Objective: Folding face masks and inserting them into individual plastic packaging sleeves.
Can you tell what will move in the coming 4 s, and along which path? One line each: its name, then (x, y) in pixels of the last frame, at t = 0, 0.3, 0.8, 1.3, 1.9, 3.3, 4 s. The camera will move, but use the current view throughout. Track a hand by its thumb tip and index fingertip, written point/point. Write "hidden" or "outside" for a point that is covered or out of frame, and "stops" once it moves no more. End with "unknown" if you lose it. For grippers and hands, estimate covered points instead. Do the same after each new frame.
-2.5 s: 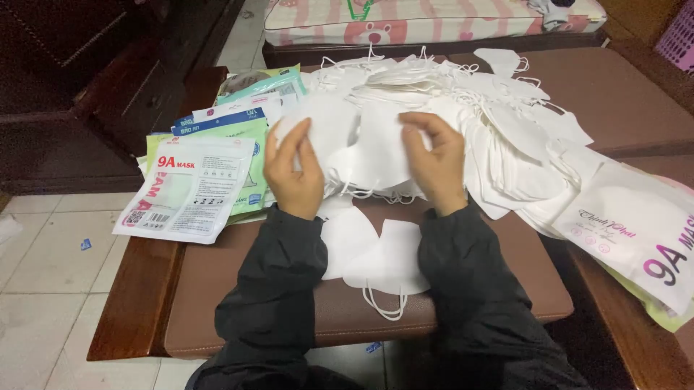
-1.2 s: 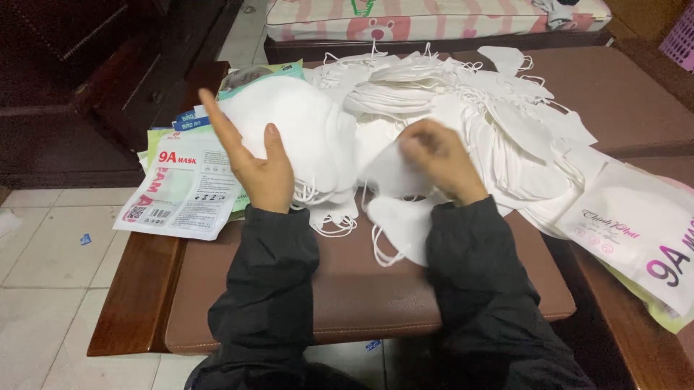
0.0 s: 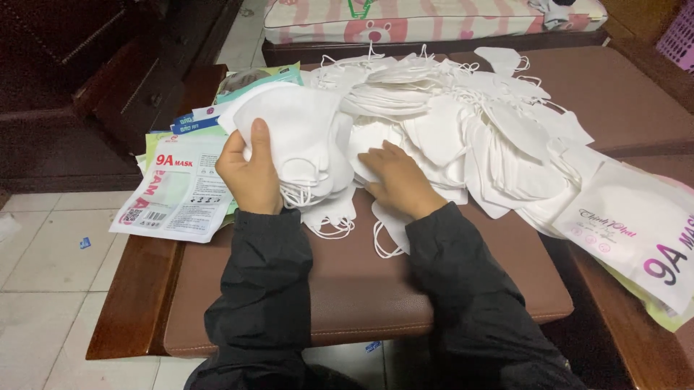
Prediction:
stack of white face masks: (295, 139) (294, 139) (339, 172) (276, 132) (283, 133) (305, 147) (322, 154)
white face mask: (372, 146) (389, 117) (343, 163) (271, 125) (281, 129) hidden hidden
white face mask: hidden (375, 161) (373, 155) (371, 150) (384, 125) (301, 136) (319, 146)
white face mask: hidden hidden hidden hidden (376, 171) (382, 152) (406, 140)
left hand: (259, 119)/(262, 119) (259, 124)/(259, 125) (330, 135)/(330, 140) (233, 117)/(238, 116) (249, 118)/(249, 117) (267, 122)/(268, 123) (292, 128)/(295, 128)
right hand: (369, 184)/(361, 158) (417, 125)/(409, 121) (366, 146)/(364, 140) (384, 189)/(369, 159) (424, 121)/(420, 113) (380, 180)/(371, 162) (433, 123)/(423, 122)

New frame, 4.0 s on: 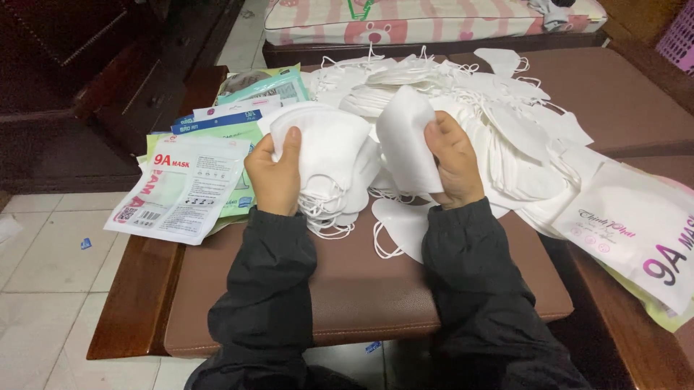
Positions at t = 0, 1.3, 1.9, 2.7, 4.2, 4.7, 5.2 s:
stack of white face masks: (322, 155) (278, 141) (294, 150) (358, 182) (353, 176) (355, 169) (348, 168)
white face mask: (407, 141) (272, 137) (291, 145) hidden hidden hidden hidden
white face mask: hidden (374, 155) (391, 143) (361, 182) hidden hidden hidden
left hand: (293, 129)/(295, 129) (240, 122)/(237, 124) (259, 125)/(257, 126) (331, 137)/(340, 148) (335, 139)/(336, 131) (344, 160)/(355, 150) (334, 149)/(338, 136)
right hand: (434, 124)/(423, 123) (384, 176)/(381, 156) (424, 135)/(415, 129) (394, 141)/(387, 140) (383, 158)/(390, 152) (412, 135)/(417, 127) (496, 143)/(506, 128)

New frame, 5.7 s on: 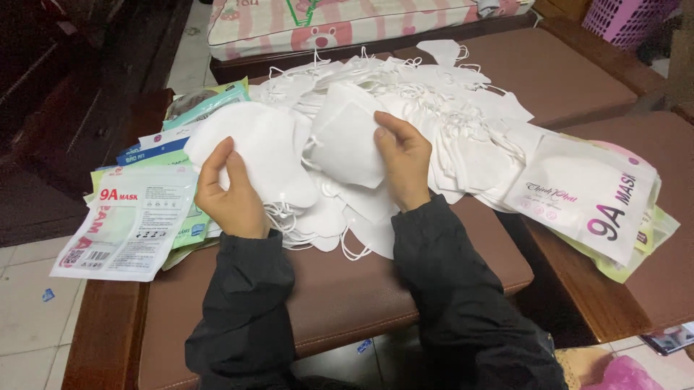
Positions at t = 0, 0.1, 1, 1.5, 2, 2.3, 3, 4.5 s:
stack of white face masks: (255, 155) (254, 155) (282, 166) (305, 183) (300, 180) (298, 179) (306, 182) (300, 181)
bundle of folded white masks: (349, 135) (352, 139) (361, 138) (369, 137) stops
white face mask: hidden hidden (355, 163) (304, 177) (298, 174) (296, 174) hidden hidden
white face mask: hidden hidden hidden (366, 131) (368, 132) (363, 137) (311, 177) hidden
left hand: (236, 155)/(229, 141) (235, 156)/(228, 142) (262, 157)/(262, 141) (293, 156)/(295, 163) (282, 153)/(287, 159) (281, 150)/(284, 156) (286, 154)/(289, 160) (283, 151)/(283, 154)
right hand: (379, 133)/(379, 116) (382, 135)/(387, 115) (402, 122)/(403, 118) (381, 133)/(390, 122) (380, 154)/(402, 124) (380, 148)/(385, 138) (361, 140)/(366, 122) (383, 125)/(390, 104)

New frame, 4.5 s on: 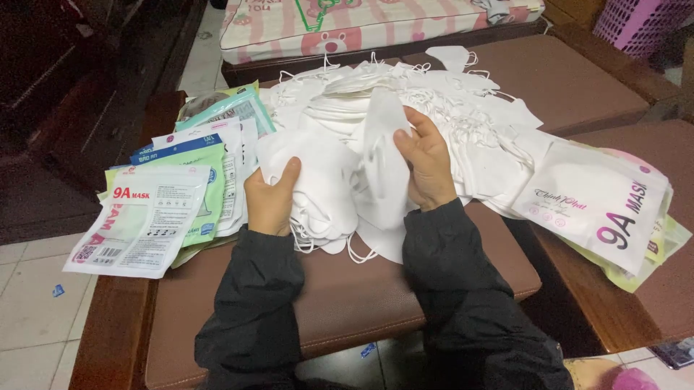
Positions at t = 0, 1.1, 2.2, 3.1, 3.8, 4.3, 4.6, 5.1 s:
stack of white face masks: (310, 184) (312, 182) (315, 184) (315, 187) (319, 185) (294, 175) (299, 177) (327, 194)
white face mask: (384, 157) (313, 177) hidden hidden hidden hidden hidden hidden
white face mask: hidden (377, 140) (317, 180) hidden hidden hidden hidden hidden
white face mask: hidden hidden (383, 139) (379, 142) (323, 179) (290, 167) (297, 168) hidden
white face mask: hidden (383, 198) (383, 198) (383, 198) (383, 198) (383, 198) (381, 181) (386, 182)
left hand: (295, 154)/(294, 157) (299, 158)/(296, 159) (302, 158)/(299, 160) (306, 159)/(300, 159) (295, 153)/(298, 148) (270, 161)/(219, 124) (282, 164)/(285, 149) (321, 164)/(321, 163)
right hand: (395, 130)/(401, 109) (397, 145)/(403, 140) (395, 155)/(418, 124) (397, 156)/(408, 137) (342, 163)/(349, 155) (390, 171)/(407, 154) (398, 157)/(400, 150) (377, 169)/(376, 170)

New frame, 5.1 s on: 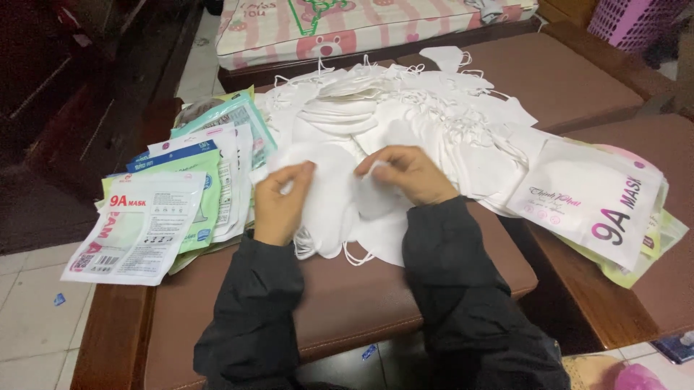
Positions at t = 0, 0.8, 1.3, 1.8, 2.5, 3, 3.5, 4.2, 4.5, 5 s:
stack of white face masks: (320, 197) (309, 191) (312, 190) (323, 205) (298, 174) (314, 186) (329, 199) (322, 190) (314, 188) (311, 188)
white face mask: (381, 238) (381, 238) (381, 238) (381, 238) (401, 239) (401, 235) (395, 245) (329, 181) hidden hidden
white face mask: (374, 184) (306, 167) (304, 168) hidden hidden hidden hidden hidden hidden hidden
white face mask: hidden (388, 162) (381, 158) (316, 181) (292, 158) hidden hidden hidden hidden hidden
bundle of folded white masks: hidden (486, 167) (486, 167) (486, 167) (486, 167) (486, 167) (486, 167) (473, 169) (470, 165) (433, 186)
left hand: (312, 168)/(313, 167) (279, 164)/(279, 187) (286, 164)/(271, 163) (289, 156)/(313, 161) (285, 162)/(245, 139) unknown
right hand: (368, 170)/(368, 171) (386, 168)/(400, 141) (401, 168)/(397, 136) (327, 198)/(306, 186) (389, 210)/(397, 195) (415, 224)/(415, 210) (392, 208)/(387, 199) (457, 189)/(470, 162) (467, 187)/(471, 159) (406, 202)/(417, 177)

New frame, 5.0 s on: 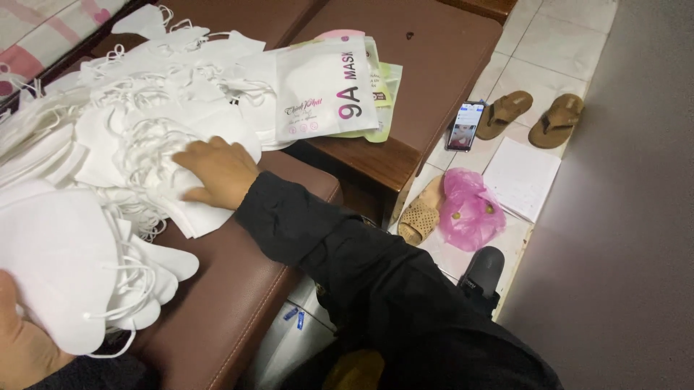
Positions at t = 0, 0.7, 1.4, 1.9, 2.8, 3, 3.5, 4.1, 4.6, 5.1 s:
stack of white face masks: (67, 265) (61, 266) (61, 266) (64, 265) (83, 284) (100, 261) (78, 262) (102, 265) (102, 268) (93, 271)
bundle of folded white masks: (195, 168) (184, 179) (196, 170) stops
white face mask: hidden (177, 221) (200, 248) (202, 248) (85, 241) (82, 242) hidden hidden hidden hidden
white face mask: hidden hidden hidden hidden hidden hidden (209, 196) (135, 261) (168, 286) (149, 265)
left hand: (7, 280)/(9, 264) outside outside outside (117, 250)/(83, 231) (67, 249)/(75, 249) (7, 273)/outside (120, 261)/(104, 257) (114, 269)/(126, 289) (117, 268)/(109, 246)
right hand: (187, 199)/(181, 168) (160, 186)/(184, 170) (179, 224)/(173, 218) (190, 237)/(173, 227) (116, 244)/(105, 201) (148, 209)/(134, 189) (233, 162)/(227, 152) (153, 286)/(144, 273) (150, 285)/(145, 268) (142, 233)/(132, 213)

